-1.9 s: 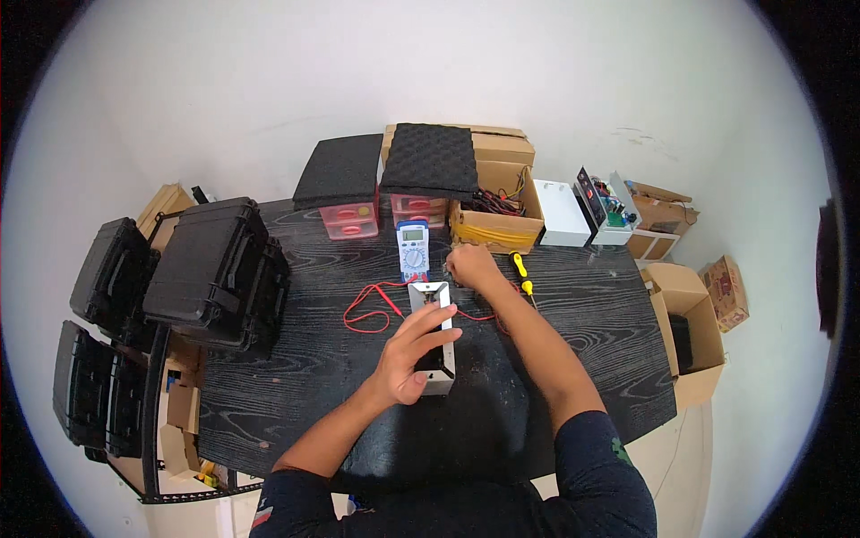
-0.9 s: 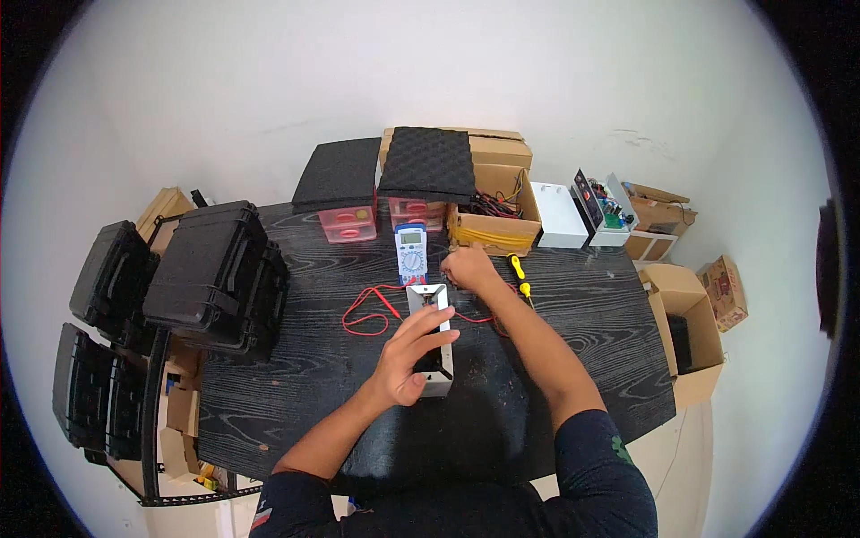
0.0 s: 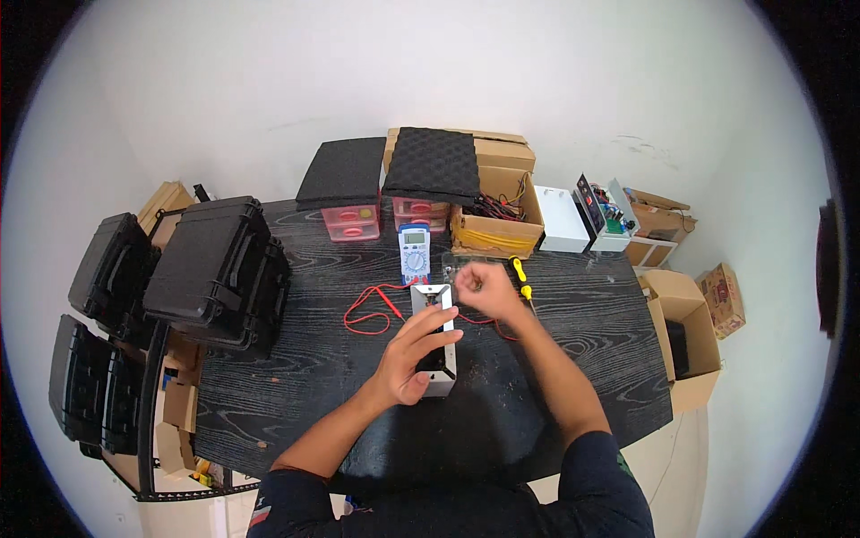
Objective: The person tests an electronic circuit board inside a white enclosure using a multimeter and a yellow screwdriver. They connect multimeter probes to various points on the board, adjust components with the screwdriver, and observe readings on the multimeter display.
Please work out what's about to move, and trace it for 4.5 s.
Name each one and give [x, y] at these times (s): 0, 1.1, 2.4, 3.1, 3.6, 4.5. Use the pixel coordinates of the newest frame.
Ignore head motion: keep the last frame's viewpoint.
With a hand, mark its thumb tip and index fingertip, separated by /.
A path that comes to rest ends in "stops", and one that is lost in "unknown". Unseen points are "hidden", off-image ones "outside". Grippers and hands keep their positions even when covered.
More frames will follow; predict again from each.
white metal enclosure with circuit board: [434, 340] [431, 342] [433, 341] [432, 341] [432, 341] [459, 339]
left hand: [430, 374]/[456, 331] [427, 373]/[455, 329] [429, 373]/[455, 329] [430, 372]/[456, 330] [430, 372]/[456, 330] [443, 394]/[427, 289]
right hand: [455, 292]/[457, 287] [450, 329]/[450, 326] [455, 337]/[456, 327] [454, 339]/[454, 325] [451, 334]/[453, 325] [475, 315]/[475, 297]

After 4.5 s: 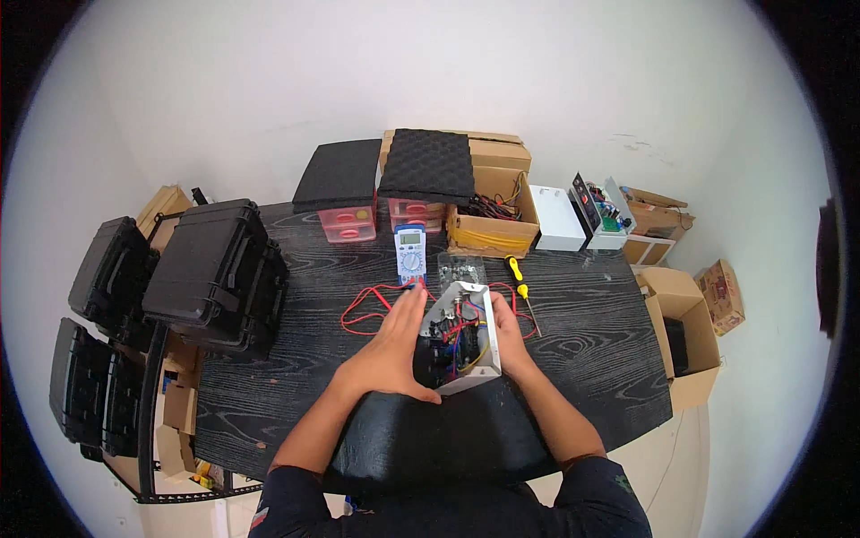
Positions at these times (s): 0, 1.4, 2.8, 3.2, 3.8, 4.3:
white metal enclosure with circuit board: [457, 339] [433, 363] [433, 362] [433, 362] [434, 362] hidden
yellow and black screwdriver: hidden [474, 309] [482, 321] [475, 343] [470, 350] [460, 355]
left hand: [441, 394]/[424, 289] [435, 399]/[434, 318] [436, 400]/[433, 319] unknown
right hand: [473, 314]/[473, 297] [473, 323]/[499, 272] [467, 334]/[504, 294] [462, 359]/[486, 314] [459, 363]/[482, 326] [455, 372]/[467, 341]

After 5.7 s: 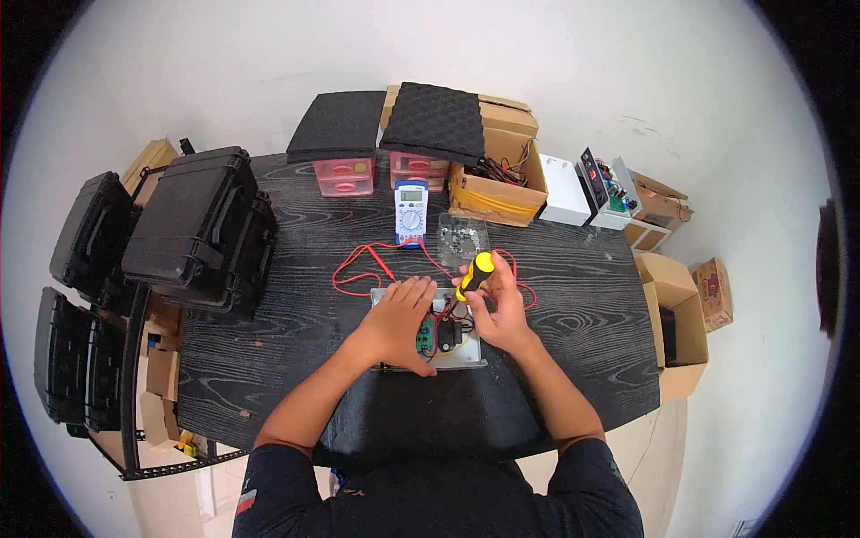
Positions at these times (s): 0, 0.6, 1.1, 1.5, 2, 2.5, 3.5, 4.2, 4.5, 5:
white metal enclosure with circuit board: [427, 330] [427, 330] [428, 329] [428, 328] [428, 328] [427, 328] [417, 345] [423, 371] [419, 346] [419, 335]
yellow and black screwdriver: [469, 282] [470, 291] [466, 286] [468, 284] [535, 246] [532, 260] stops
right hand: [467, 296]/[486, 251] [455, 306]/[474, 265] [459, 299]/[475, 259] [462, 293]/[485, 250] [529, 245]/[534, 222] [470, 287]/[473, 268] [462, 396]/[448, 363] [467, 401]/[447, 313] [443, 386]/[447, 299] [441, 364]/[451, 286]

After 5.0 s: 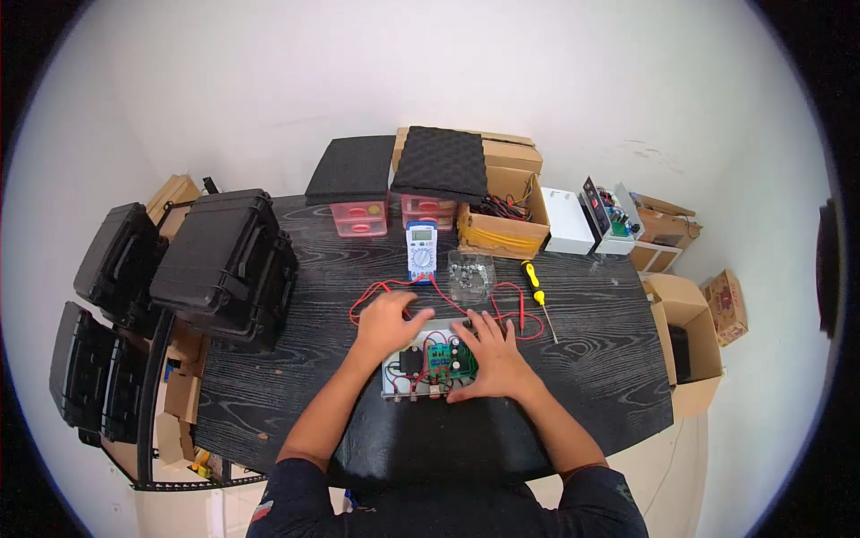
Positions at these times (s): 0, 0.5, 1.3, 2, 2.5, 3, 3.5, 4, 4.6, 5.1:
red multimeter probe: [387, 288] [401, 305] [435, 304] [440, 315] stops
red multimeter probe: [523, 312] [523, 307] [506, 331] [498, 333] stops
left hand: [426, 310]/[411, 298] [401, 297]/[381, 294] [426, 310]/[420, 307] [441, 338]/[436, 333] stops
right hand: [452, 391]/[460, 318] [515, 312]/[526, 319] [493, 334]/[493, 333] [481, 342]/[485, 338] stops

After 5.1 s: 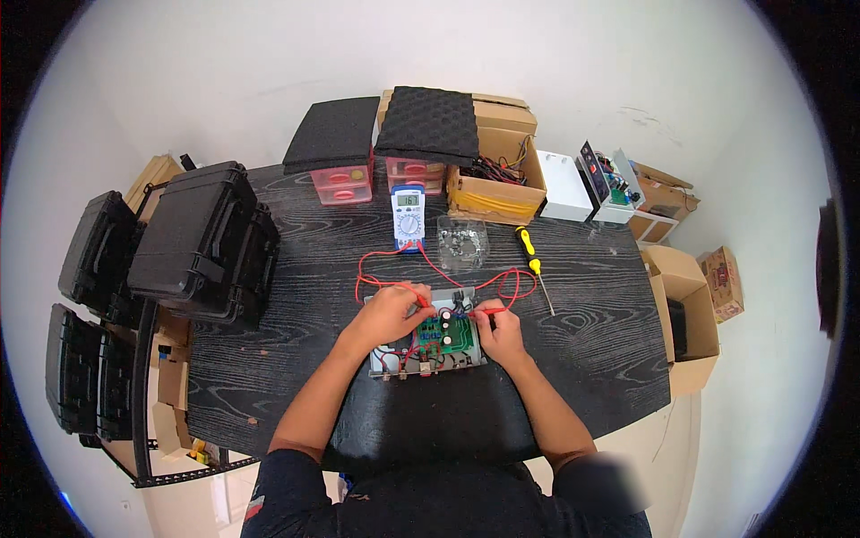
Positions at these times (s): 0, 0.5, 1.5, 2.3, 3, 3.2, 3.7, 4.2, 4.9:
red multimeter probe: [490, 311] [490, 312] [489, 311] [491, 311] [490, 312] [490, 311] [491, 311] [490, 311] [457, 326]
right hand: [476, 313]/[478, 310] [477, 313]/[478, 310] [474, 313]/[475, 310] [478, 312]/[479, 311] [476, 314]/[478, 311] [476, 314]/[477, 310] [476, 314]/[478, 311] [476, 313]/[478, 311] [445, 330]/[447, 322]

